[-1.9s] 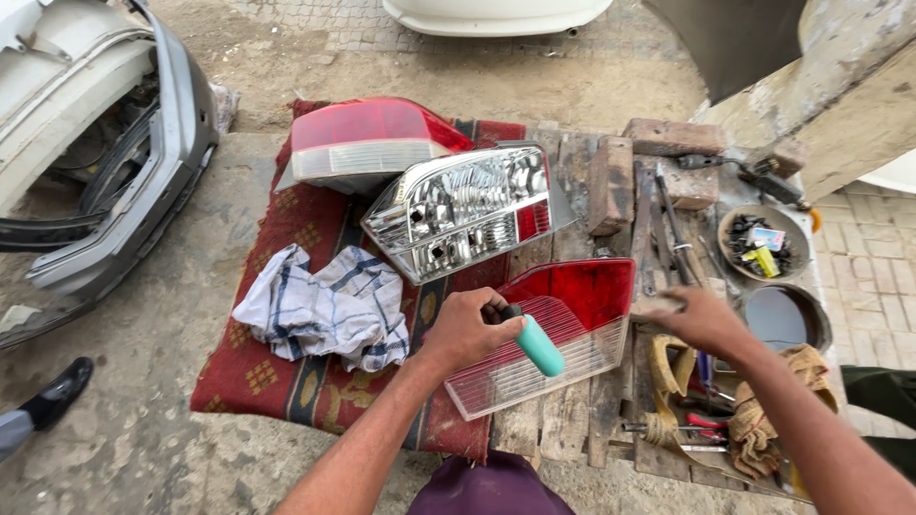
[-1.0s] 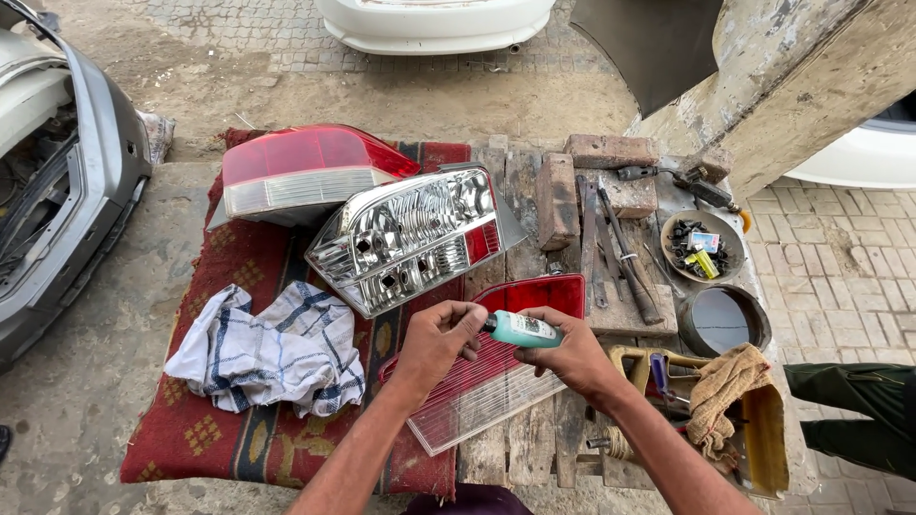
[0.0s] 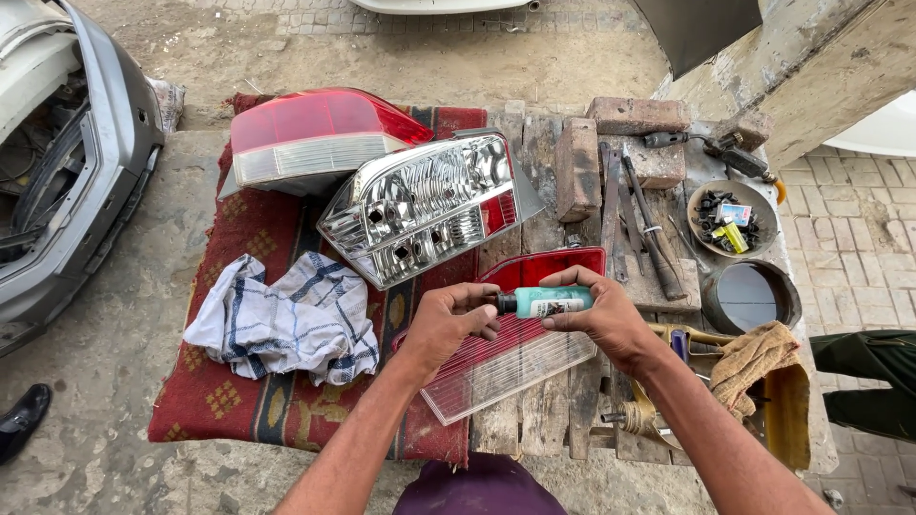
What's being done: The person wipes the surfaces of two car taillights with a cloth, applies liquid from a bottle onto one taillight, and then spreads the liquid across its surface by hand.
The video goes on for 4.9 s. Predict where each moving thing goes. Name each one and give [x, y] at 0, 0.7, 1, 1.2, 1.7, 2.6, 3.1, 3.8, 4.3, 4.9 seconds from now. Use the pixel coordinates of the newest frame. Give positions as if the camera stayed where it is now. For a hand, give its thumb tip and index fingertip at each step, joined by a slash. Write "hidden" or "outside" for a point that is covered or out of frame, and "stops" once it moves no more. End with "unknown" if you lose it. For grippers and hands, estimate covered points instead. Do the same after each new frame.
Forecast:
small turquoise bottle with black flip cap: [547, 302] [536, 317] [539, 324] [539, 332] [540, 322] [566, 305] [599, 281] [632, 211] [597, 226] [593, 239]
red and clear ribbed taillight lens cover: [508, 340] [508, 340] [508, 340] [508, 340] [508, 340] [501, 333] [501, 335] [528, 281] [525, 292] [532, 301]
left hand: [496, 313]/[498, 290] [498, 317]/[493, 290] [497, 324]/[494, 308] [495, 328]/[496, 319] [476, 318]/[492, 305] [418, 340]/[405, 342] [415, 300]/[420, 320] [375, 244]/[416, 253] [380, 255]/[422, 255] [383, 258]/[429, 262]
right hand: [537, 329]/[542, 283] [538, 321]/[527, 315] [535, 328]/[527, 314] [540, 334]/[528, 322] [549, 321]/[536, 306] [577, 310]/[585, 288] [615, 269]/[609, 264] [635, 211]/[654, 184] [581, 240]/[607, 197] [576, 251]/[602, 214]

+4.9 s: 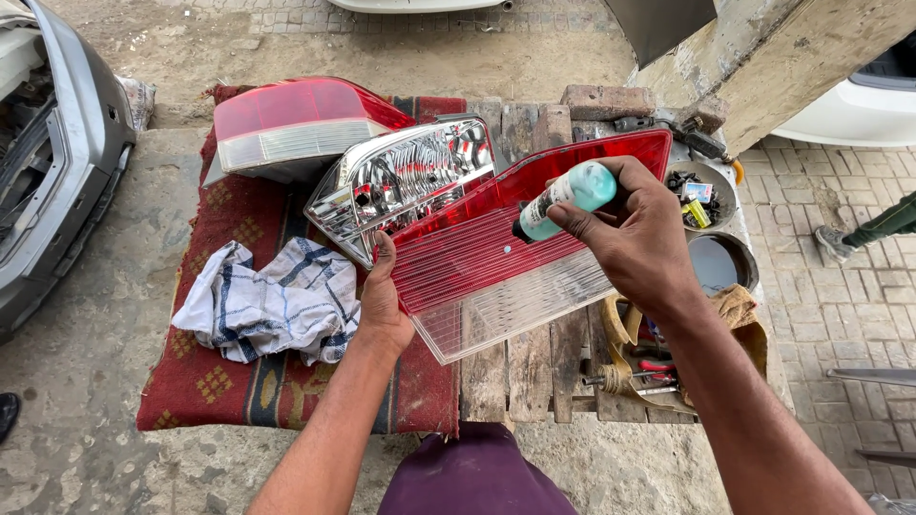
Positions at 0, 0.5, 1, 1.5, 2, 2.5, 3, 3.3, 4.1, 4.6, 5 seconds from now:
small turquoise bottle with black flip cap: [567, 199] [533, 241] [483, 207] [502, 207] [605, 149] [656, 157] [672, 212] [559, 333] [533, 298] stops
red and clear ribbed taillight lens cover: [515, 249] [512, 235] [532, 257] [530, 260] [525, 259] [504, 262] [487, 234] [468, 232] [479, 228] [448, 256] [429, 250]
left hand: [375, 230]/[418, 234] [380, 227]/[419, 232] [396, 224]/[435, 231] [405, 223]/[440, 231] [397, 224]/[431, 230] [383, 219]/[407, 245] [334, 227]/[373, 230] [314, 238]/[354, 239] [319, 237]/[362, 236] [343, 216]/[399, 214] [361, 246]/[373, 224]
right hand: [553, 209]/[575, 176] [517, 264]/[536, 225] [463, 217]/[485, 185] [485, 213]/[508, 183] [582, 155]/[612, 128] [628, 167]/[658, 139] [708, 200]/[689, 210] [559, 307]/[573, 320] [611, 195]/[597, 184] [574, 177]/[550, 168] [526, 177]/[550, 135]

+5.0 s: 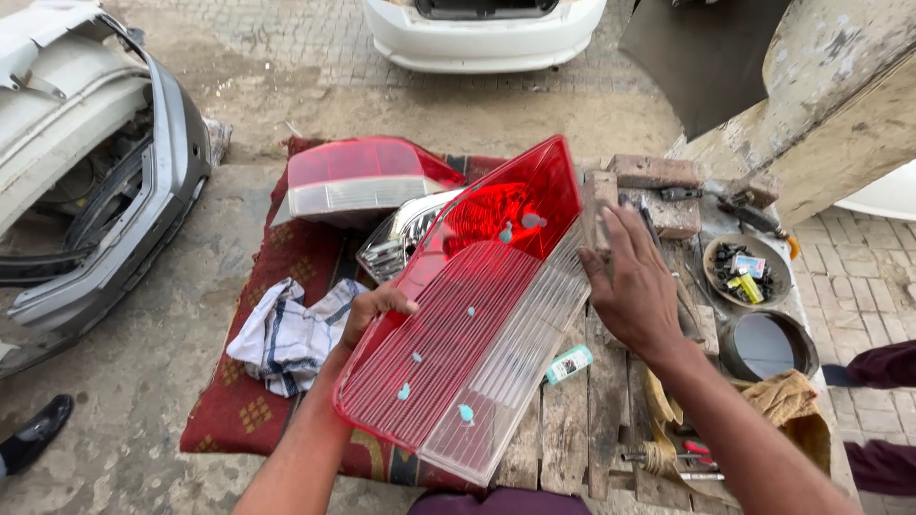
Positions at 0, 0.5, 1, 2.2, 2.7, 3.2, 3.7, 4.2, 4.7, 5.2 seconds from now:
red and clear ribbed taillight lens cover: [475, 309] [484, 301] [508, 301] [525, 285] [534, 309] [523, 315] [506, 284] [526, 279] [517, 282] [501, 279]
left hand: [413, 301]/[424, 280] [430, 294]/[437, 271] [462, 296]/[457, 268] [473, 272]/[473, 244] [497, 321]/[487, 266] [489, 326]/[478, 269] [470, 287]/[456, 240] [481, 270]/[478, 237] [483, 279]/[475, 243] [464, 271]/[456, 235]
right hand: [577, 250]/[602, 212] [532, 270]/[539, 209] [544, 282]/[539, 219] [510, 316]/[501, 244] [502, 267]/[510, 199] [518, 227]/[547, 166] [510, 292]/[519, 235] [482, 339]/[466, 279] [528, 276]/[543, 227] [524, 291]/[525, 237]

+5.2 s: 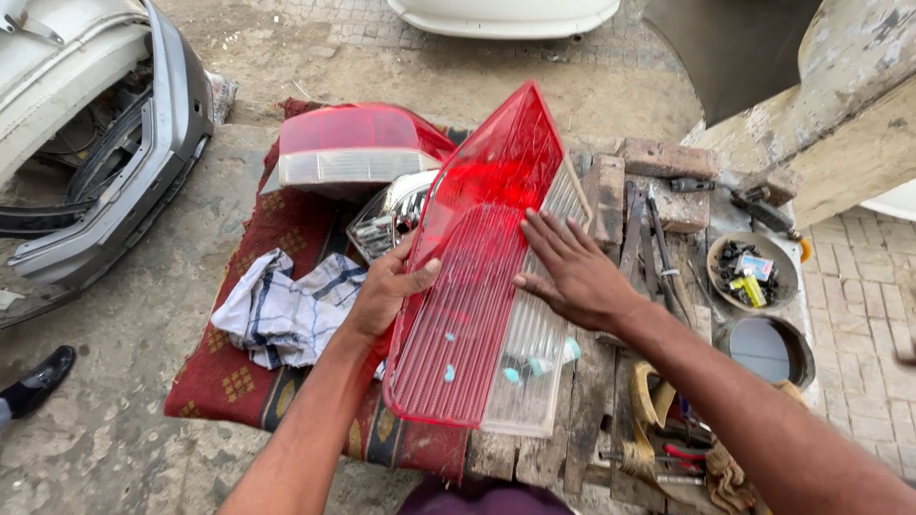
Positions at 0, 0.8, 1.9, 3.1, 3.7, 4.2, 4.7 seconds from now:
red and clear ribbed taillight lens cover: [487, 272] [476, 266] [503, 269] [512, 251] [508, 222] [499, 218] [491, 203]
left hand: [446, 262]/[443, 222] [428, 262]/[426, 221] [451, 263]/[446, 227] [465, 266]/[451, 221] [444, 237]/[445, 213] [433, 222]/[435, 207] [424, 217]/[435, 209]
right hand: [512, 284]/[519, 225] [518, 268]/[511, 213] [482, 280]/[486, 216] [484, 294]/[500, 229] [468, 313]/[461, 246] [462, 409]/[440, 331] [470, 448]/[421, 359]

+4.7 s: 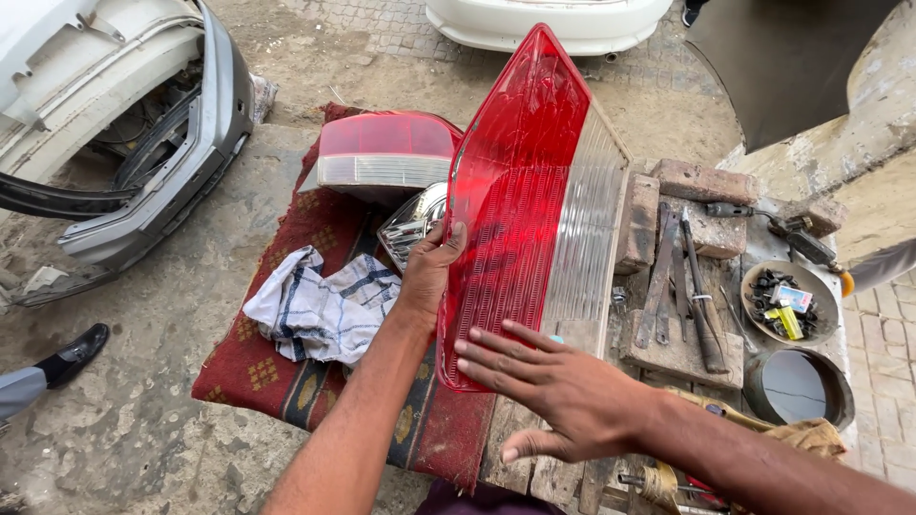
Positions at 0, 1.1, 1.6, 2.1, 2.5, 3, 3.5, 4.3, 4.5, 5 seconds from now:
red and clear ribbed taillight lens cover: [532, 215] [511, 205] [490, 213] [494, 216] [479, 211] [534, 210] [545, 216] [482, 203] [484, 204] [480, 191]
left hand: [465, 224]/[475, 217] [447, 223]/[455, 212] [436, 221]/[434, 210] [442, 225]/[441, 218] [423, 225]/[427, 216] [470, 221]/[478, 214] [478, 227]/[490, 226] [424, 216]/[430, 204] stops
right hand: [503, 455]/[456, 363] [532, 381]/[507, 305] [551, 357]/[543, 286] [532, 377]/[524, 304] [534, 402]/[519, 312] [509, 398]/[489, 304] [496, 398]/[477, 310] [549, 398]/[525, 327] [535, 409]/[509, 338] [534, 385]/[530, 306]

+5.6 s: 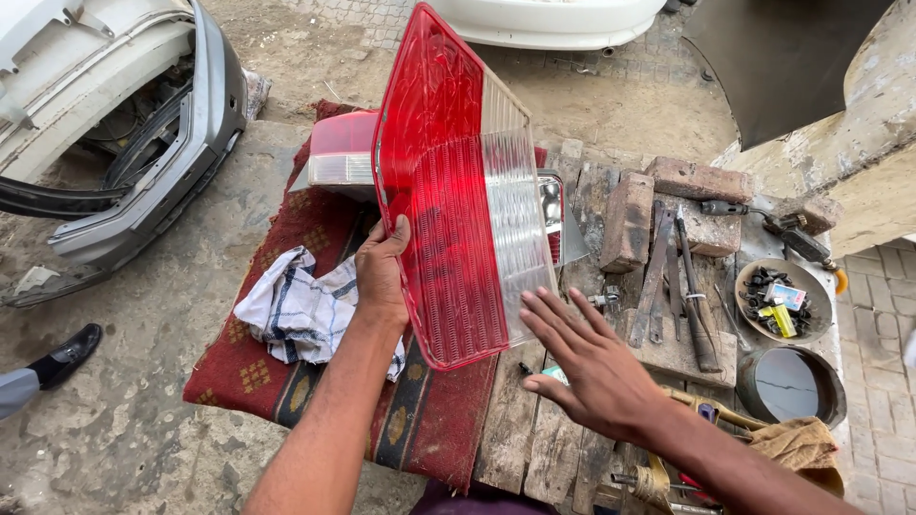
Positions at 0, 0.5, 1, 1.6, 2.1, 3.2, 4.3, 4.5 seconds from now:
red and clear ribbed taillight lens cover: [461, 195] [489, 208] [487, 216] [499, 211] [514, 262] [512, 284] [523, 374] [512, 347]
left hand: [405, 219]/[407, 204] [429, 230]/[435, 216] [434, 233]/[431, 219] [438, 231]/[439, 216] [466, 253]/[467, 236] [462, 273]/[456, 253] [488, 346]/[492, 332] [468, 326]/[469, 309]
right hand: [521, 385]/[518, 307] [464, 443]/[440, 342] [475, 410]/[460, 326] [526, 392]/[507, 323] [501, 345]/[504, 280] [545, 286]/[569, 239] [487, 319]/[490, 275] [522, 314]/[531, 273]

